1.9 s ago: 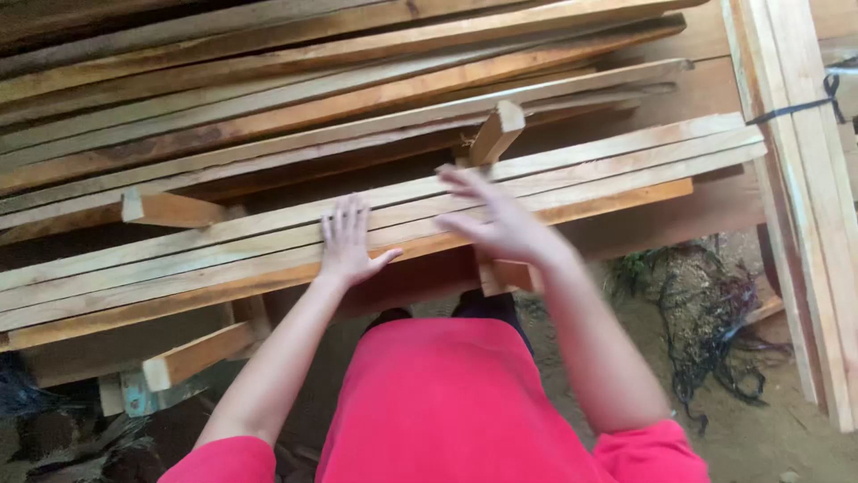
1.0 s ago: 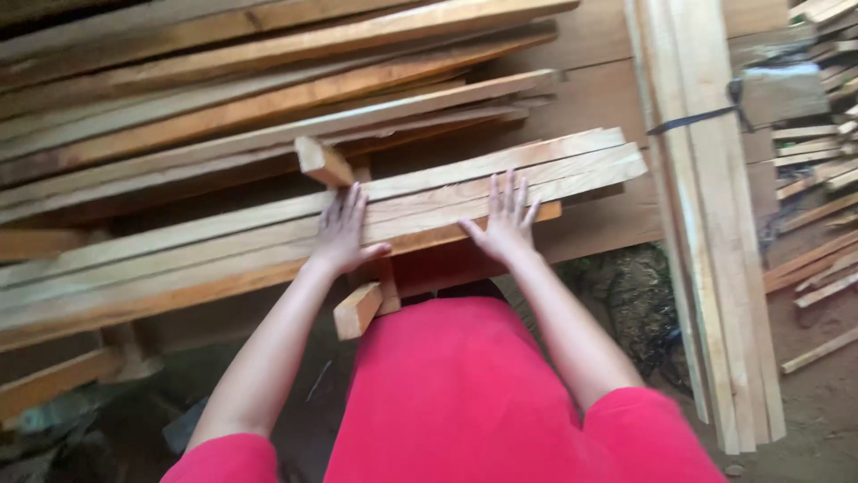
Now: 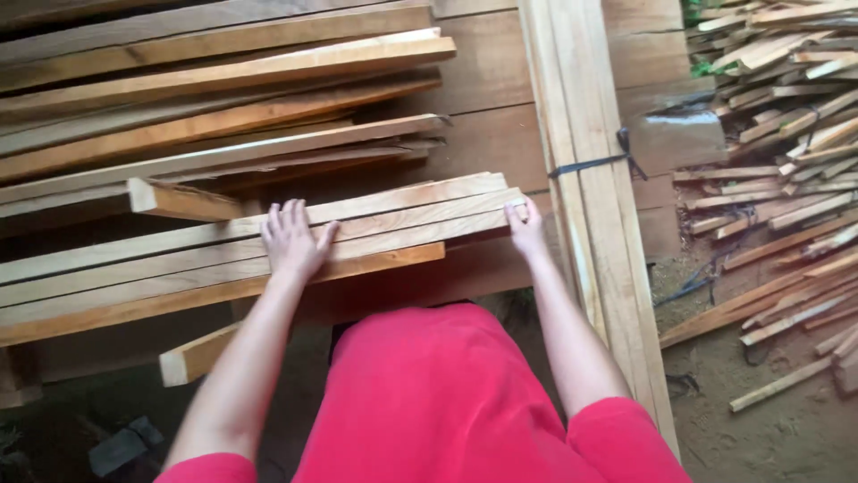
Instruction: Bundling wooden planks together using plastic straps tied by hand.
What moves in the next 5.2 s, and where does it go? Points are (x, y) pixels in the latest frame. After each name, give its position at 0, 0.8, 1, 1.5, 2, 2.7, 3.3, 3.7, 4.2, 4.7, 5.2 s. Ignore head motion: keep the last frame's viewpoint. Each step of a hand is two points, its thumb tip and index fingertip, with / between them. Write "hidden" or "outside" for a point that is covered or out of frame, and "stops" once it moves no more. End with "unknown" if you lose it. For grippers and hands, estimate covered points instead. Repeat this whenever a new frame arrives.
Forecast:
stack of long wooden planks: (248, 255) (246, 263) (241, 262) (243, 258) (255, 261) (247, 265) (241, 269) (244, 268) stops
left hand: (336, 226)/(302, 202) (332, 220)/(304, 203) (330, 218)/(303, 202) (331, 217)/(308, 202) (326, 212)/(314, 204) (324, 211)/(312, 203) (323, 214)/(309, 207) (324, 213)/(310, 205) (327, 213)/(313, 202) (331, 219)/(316, 205) (333, 218)/(316, 204)
right hand: (502, 207)/(514, 196) (503, 208)/(517, 197) (501, 206)/(519, 195) (470, 211)/(483, 203) (471, 213)/(473, 208) (501, 206)/(498, 211) (473, 213)/(474, 225) (453, 216)/(468, 225) (455, 214)/(470, 222) (475, 205)/(483, 200) (470, 219)/(480, 208)

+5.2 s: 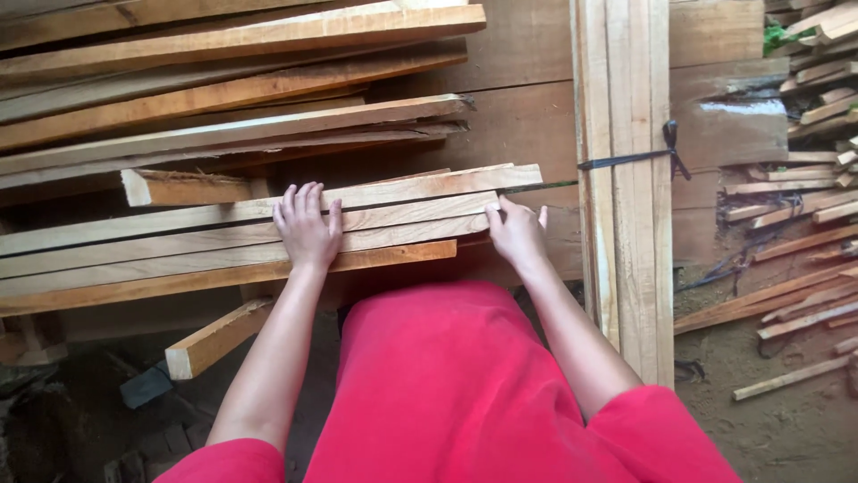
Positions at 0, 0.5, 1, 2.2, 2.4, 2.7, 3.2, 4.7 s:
right hand: (488, 211)/(500, 197) (472, 221)/(485, 203) (465, 209)/(473, 208) (481, 207)/(491, 213) (492, 201)/(503, 208) (512, 187)/(537, 189) (503, 177)/(509, 198) (510, 159)/(510, 157)

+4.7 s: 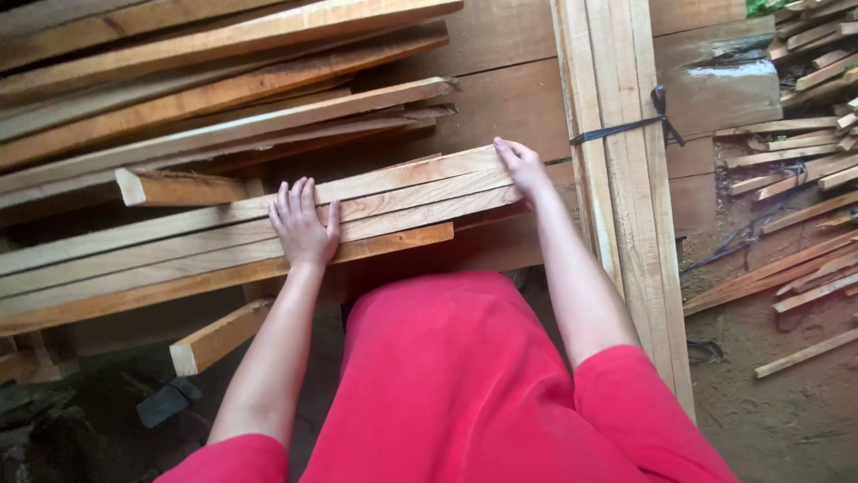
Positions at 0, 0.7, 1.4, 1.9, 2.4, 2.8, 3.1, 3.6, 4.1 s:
right hand: (496, 144)/(496, 143) (503, 151)/(503, 155) (507, 151)/(503, 140) (506, 155)/(509, 152) (488, 164)/(500, 148) (505, 145)/(509, 149) (490, 167)/(489, 150) (494, 162)/(514, 156) (477, 168)/(504, 151)

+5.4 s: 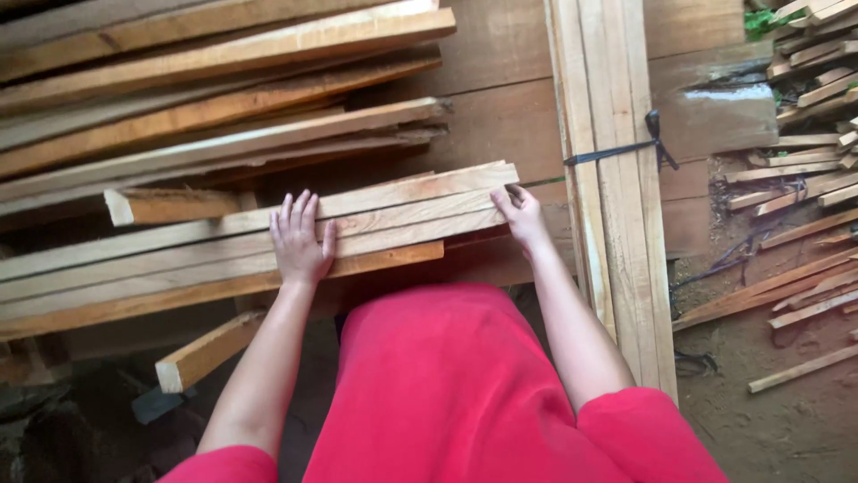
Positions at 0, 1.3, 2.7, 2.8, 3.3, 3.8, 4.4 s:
right hand: (492, 190)/(504, 181) (498, 177)/(506, 158) (550, 185)/(510, 190) (550, 181)/(509, 185) (532, 175)/(523, 184) (533, 159)/(509, 168) (421, 259)/(413, 240)

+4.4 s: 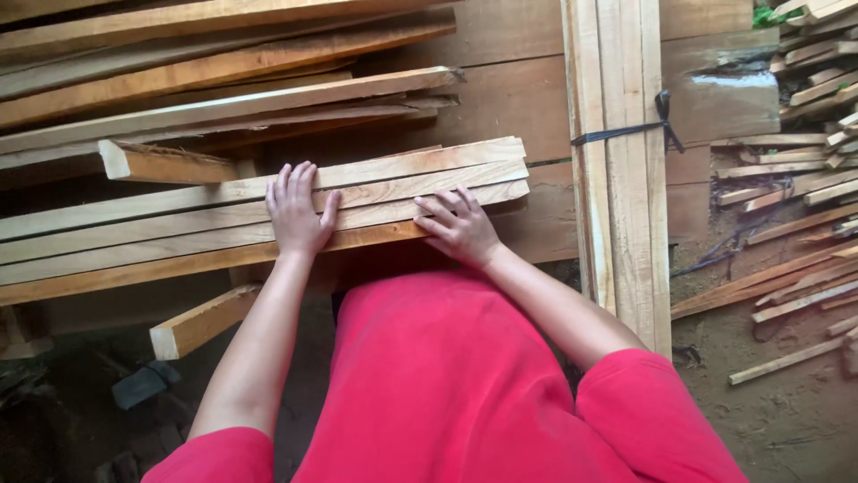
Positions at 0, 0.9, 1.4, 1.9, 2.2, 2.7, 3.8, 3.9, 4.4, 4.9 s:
left hand: (339, 193)/(315, 166) (341, 194)/(318, 167) (341, 198)/(315, 165) (350, 222)/(322, 170) (333, 256)/(326, 179) (338, 255)/(341, 203) (342, 253)/(324, 191) (342, 255)/(325, 192) (346, 250)/(330, 191) (352, 249)/(331, 188)
right hand: (422, 237)/(416, 217) (514, 221)/(506, 199) (547, 153)/(527, 146) (520, 156)/(518, 153) (525, 156)/(523, 152) (518, 158)/(521, 157) (511, 217)/(539, 189) (503, 220)/(530, 192) (487, 224)/(521, 171) (496, 219)/(525, 195)

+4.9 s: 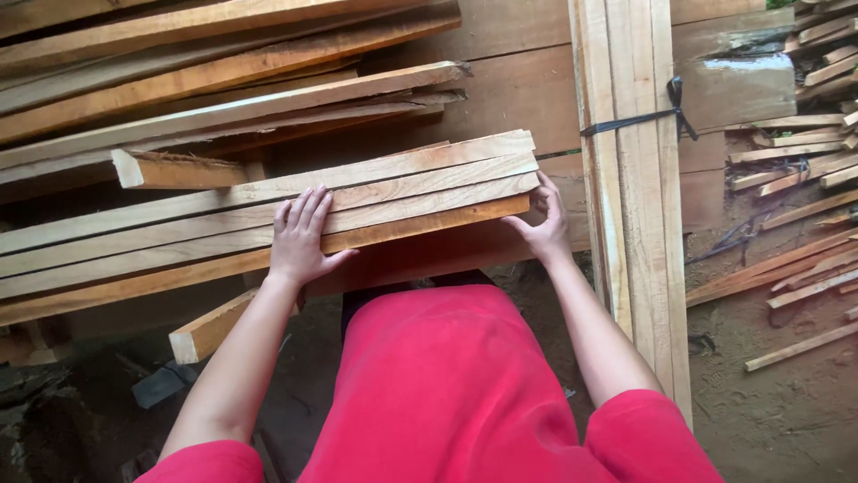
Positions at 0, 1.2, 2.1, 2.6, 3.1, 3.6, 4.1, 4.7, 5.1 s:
stack of long wooden planks: (260, 224) (244, 228) (113, 250) (113, 249) (71, 254) (73, 256) (69, 255) (82, 255) (80, 254)
left hand: (356, 254)/(332, 194) (345, 256)/(335, 189) (159, 296)/(123, 224) (174, 289)/(142, 223) (160, 285)/(119, 228) (151, 289)/(103, 229) (118, 293)/(91, 255) (72, 255)/(116, 255) (98, 259)/(131, 255)
right hand: (501, 218)/(530, 191) (381, 228)/(384, 178) (313, 204)/(316, 165) (317, 203)/(319, 170) (74, 250)/(96, 217) (35, 229)/(111, 219) (89, 228)/(138, 212) (71, 221)/(131, 211) (20, 246)/(109, 219)

